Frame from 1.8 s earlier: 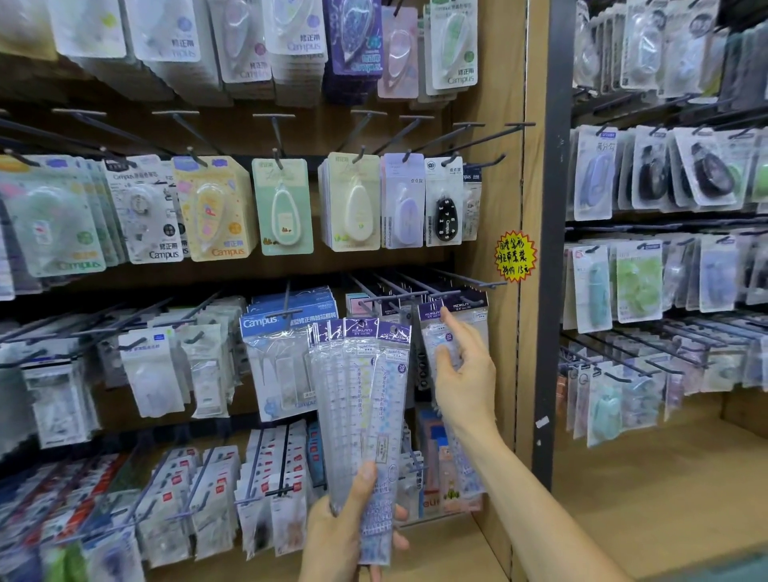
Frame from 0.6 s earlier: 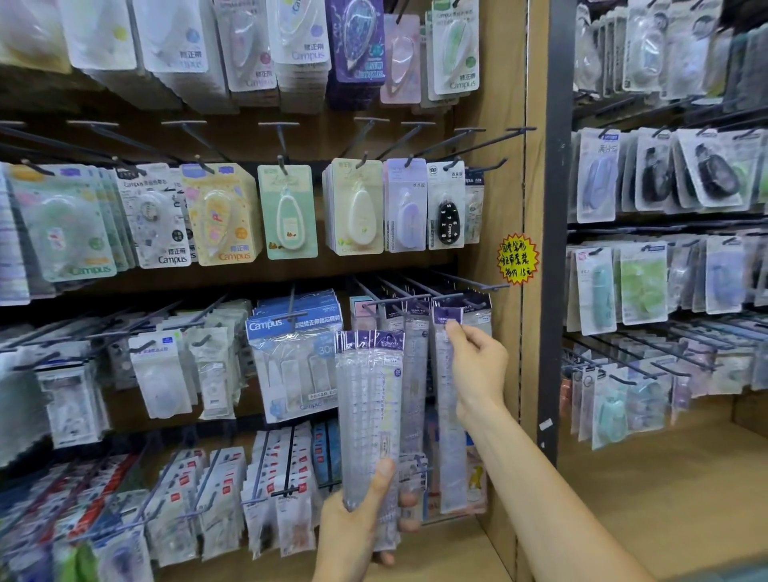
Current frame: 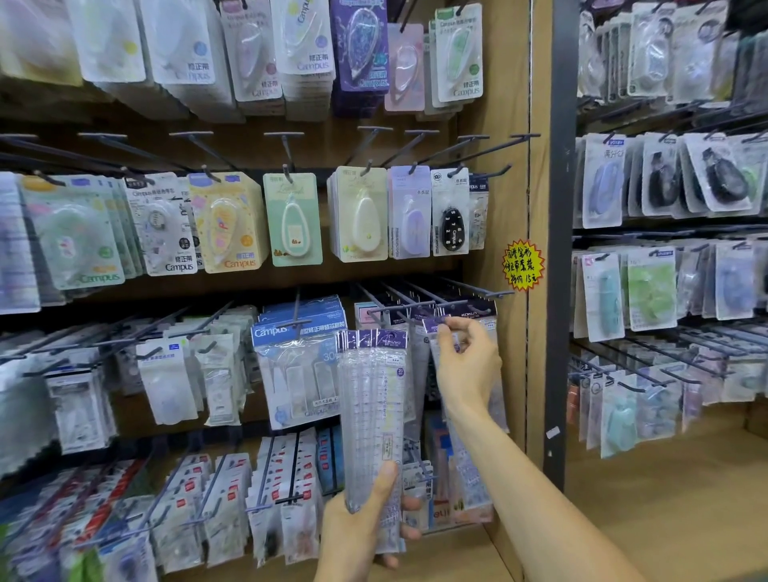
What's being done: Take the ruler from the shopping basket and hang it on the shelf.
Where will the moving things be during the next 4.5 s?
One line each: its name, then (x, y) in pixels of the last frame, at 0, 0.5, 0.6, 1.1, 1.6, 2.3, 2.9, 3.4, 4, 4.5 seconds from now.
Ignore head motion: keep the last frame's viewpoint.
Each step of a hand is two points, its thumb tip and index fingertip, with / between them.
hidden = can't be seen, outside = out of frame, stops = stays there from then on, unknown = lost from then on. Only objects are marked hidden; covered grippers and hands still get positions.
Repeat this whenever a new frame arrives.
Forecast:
packaged clear ruler: hidden (405, 434) (410, 437) (430, 417) (430, 398) hidden hidden hidden hidden hidden
packaged clear ruler: hidden hidden hidden hidden hidden (441, 414) (427, 398) hidden hidden hidden
packaged clear ruler: hidden hidden hidden hidden hidden hidden hidden (415, 435) (432, 400) hidden
left hand: (398, 465)/(398, 476) (408, 468)/(411, 481) (401, 463)/(417, 487) (388, 459)/(408, 484) (379, 460)/(395, 481) (383, 471)/(411, 520) (367, 453)/(403, 509) (388, 456)/(413, 490) (377, 445)/(402, 505) (398, 452)/(404, 464)
right hand: (444, 325)/(442, 321) (411, 351)/(417, 352) (420, 352)/(423, 351) (445, 330)/(453, 327) (429, 325)/(429, 314) (448, 337)/(461, 327) (427, 328)/(432, 311) (439, 346)/(456, 342) (435, 325)/(435, 313) (424, 356)/(444, 350)

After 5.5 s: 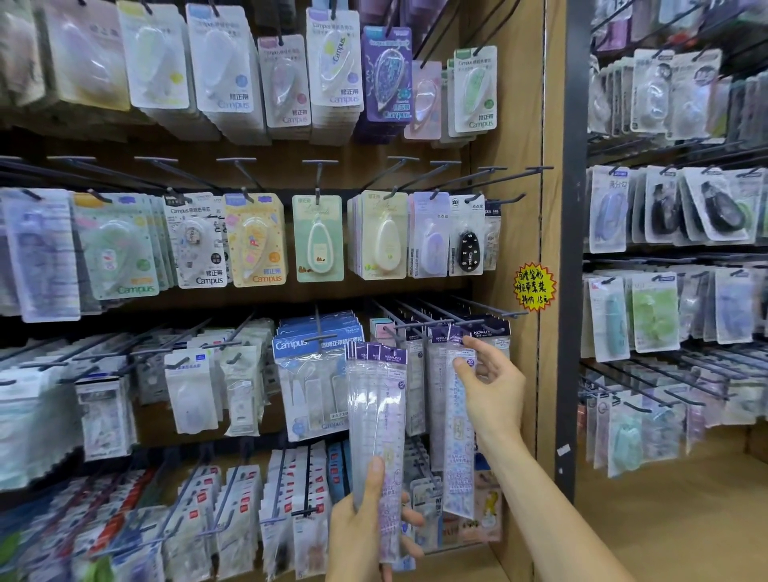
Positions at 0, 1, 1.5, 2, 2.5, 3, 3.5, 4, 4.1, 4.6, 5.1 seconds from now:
bunch of packaged clear rulers: (377, 446) (388, 437) (383, 449) (399, 445) (384, 453) (387, 442) (396, 440) (374, 459) (375, 458) (386, 449) (384, 439)
packaged clear ruler: hidden (435, 446) (449, 431) hidden hidden hidden hidden hidden hidden hidden hidden
packaged clear ruler: hidden hidden hidden (423, 448) (452, 430) (454, 424) hidden hidden hidden hidden hidden
packaged clear ruler: hidden hidden hidden hidden hidden hidden (432, 452) (457, 431) (459, 427) (442, 414) hidden
left hand: (384, 456)/(412, 508) (407, 459)/(434, 501) (390, 462)/(417, 513) (414, 468)/(430, 487) (389, 469)/(422, 521) (383, 470)/(416, 498) (426, 479)/(433, 487) (375, 487)/(418, 514) (375, 487)/(421, 514) (385, 479)/(424, 503) (419, 479)/(426, 488)
right hand: (456, 359)/(463, 334) (456, 372)/(475, 365) (456, 357)/(463, 335) (456, 361)/(469, 356) (455, 355)/(467, 344) (446, 351)/(454, 336) (442, 374)/(460, 369) (453, 355)/(464, 336) (454, 352)/(462, 334) (441, 352)/(448, 336) (444, 373)/(463, 367)

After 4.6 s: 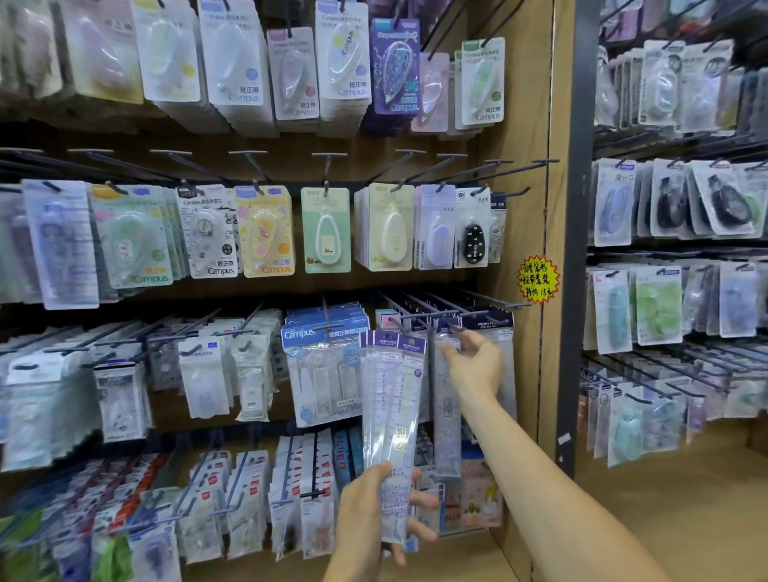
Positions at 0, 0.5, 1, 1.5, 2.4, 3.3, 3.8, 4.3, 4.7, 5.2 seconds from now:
bunch of packaged clear rulers: (391, 434) (390, 425) (373, 432) (380, 431) (396, 438) (399, 439) (417, 430) (406, 431) (411, 428) (445, 429)
packaged clear ruler: hidden (433, 434) (466, 424) (450, 403) hidden hidden hidden hidden hidden hidden
packaged clear ruler: hidden hidden hidden hidden hidden (427, 441) (467, 419) (475, 428) (465, 403) hidden
left hand: (390, 463)/(428, 486) (423, 463)/(430, 472) (388, 454)/(409, 486) (377, 447)/(405, 459) (418, 478)/(430, 482) (423, 483)/(420, 465) (437, 471)/(442, 468) (414, 478)/(439, 477) (419, 468)/(444, 467) (448, 471)/(453, 451)
right hand: (446, 343)/(453, 327) (448, 363)/(468, 357) (461, 352)/(470, 333) (448, 342)/(456, 329) (466, 347)/(471, 329) (439, 362)/(457, 356) (468, 343)/(477, 326) (475, 355)/(484, 334) (459, 340)/(467, 323) (468, 353)/(479, 349)

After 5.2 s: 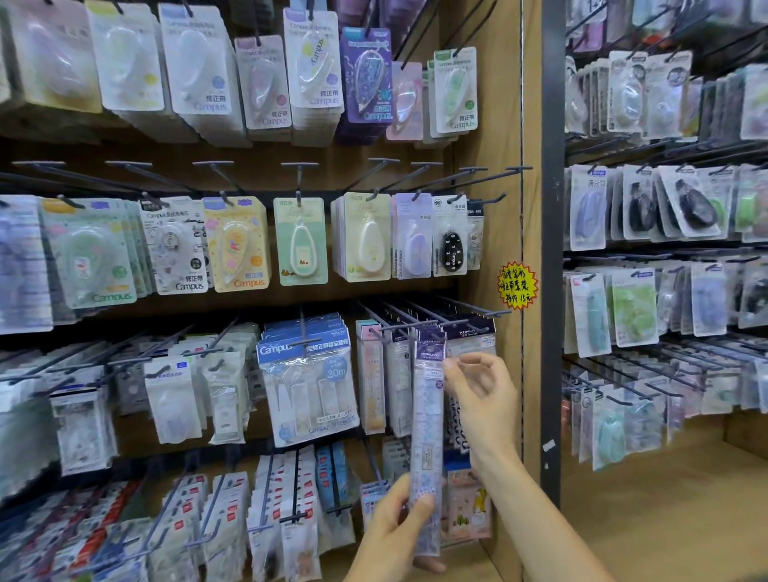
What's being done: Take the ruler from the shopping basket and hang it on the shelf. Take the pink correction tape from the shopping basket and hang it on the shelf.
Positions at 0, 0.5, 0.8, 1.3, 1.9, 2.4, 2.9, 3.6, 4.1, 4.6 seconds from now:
bunch of packaged clear rulers: (427, 444) (443, 430) (429, 415) (423, 395) hidden hidden hidden hidden hidden hidden
left hand: (432, 487)/(436, 466) (448, 466)/(456, 456) (434, 461)/(416, 444) (394, 512)/(384, 480) outside outside outside outside outside outside
right hand: (449, 364)/(460, 359) (448, 353)/(452, 334) (432, 347)/(433, 332) (425, 373)/(437, 356) outside outside outside outside outside outside

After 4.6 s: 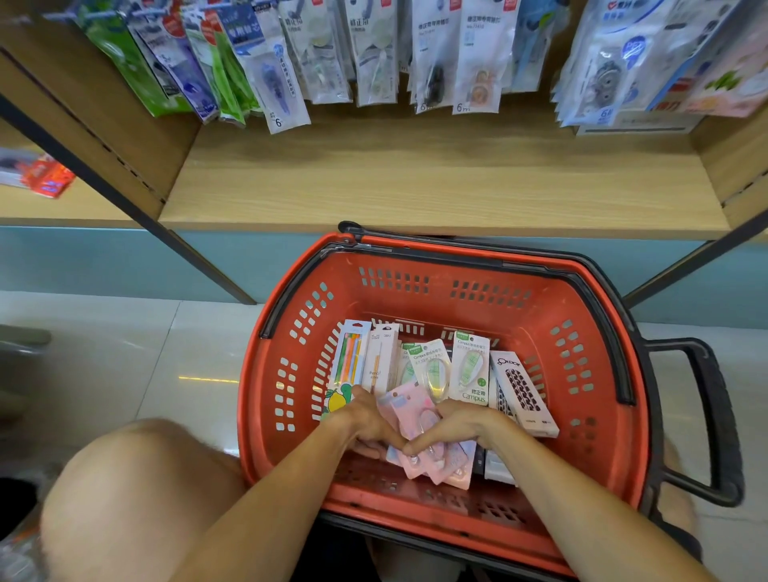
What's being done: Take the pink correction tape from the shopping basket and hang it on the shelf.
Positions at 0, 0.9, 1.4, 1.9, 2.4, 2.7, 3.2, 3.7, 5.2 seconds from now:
bunch of pink correction tapes: (422, 434) (433, 450) (430, 366) outside hidden hidden hidden hidden hidden
left hand: (411, 449)/(371, 395) (378, 470)/(389, 438) (401, 314)/(386, 327) outside/(485, 122) unknown
right hand: (403, 454)/(420, 419) (425, 487)/(433, 438) (440, 399)/(433, 372) (375, 82)/(424, 83) unknown

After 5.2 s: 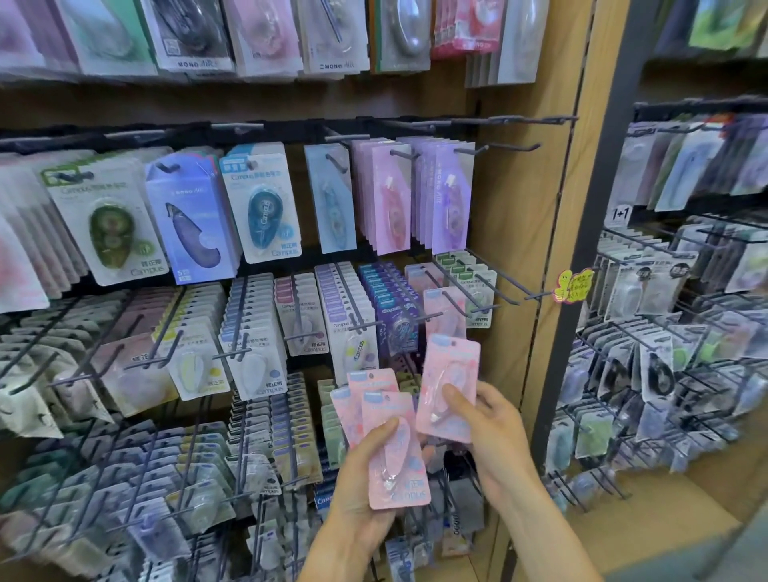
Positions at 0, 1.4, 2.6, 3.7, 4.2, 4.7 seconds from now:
bunch of pink correction tapes: (384, 438) (387, 419) (408, 403) (463, 373) (464, 348) (448, 326)
pink correction tape: (448, 388) (444, 312) hidden hidden hidden hidden
pink correction tape: (396, 450) (471, 387) (445, 314) hidden hidden hidden
pink correction tape: hidden hidden (448, 397) (451, 313) hidden hidden
left hand: (414, 431)/(413, 409) (405, 407)/(415, 412) (433, 385)/(446, 392) (467, 379)/(466, 372) (466, 368)/(448, 362) (416, 435)/(412, 423)
right hand: (442, 392)/(446, 382) (470, 390)/(486, 370) (452, 390)/(452, 383) (466, 371)/(487, 361) (468, 343)/(476, 323) (441, 378)/(453, 364)

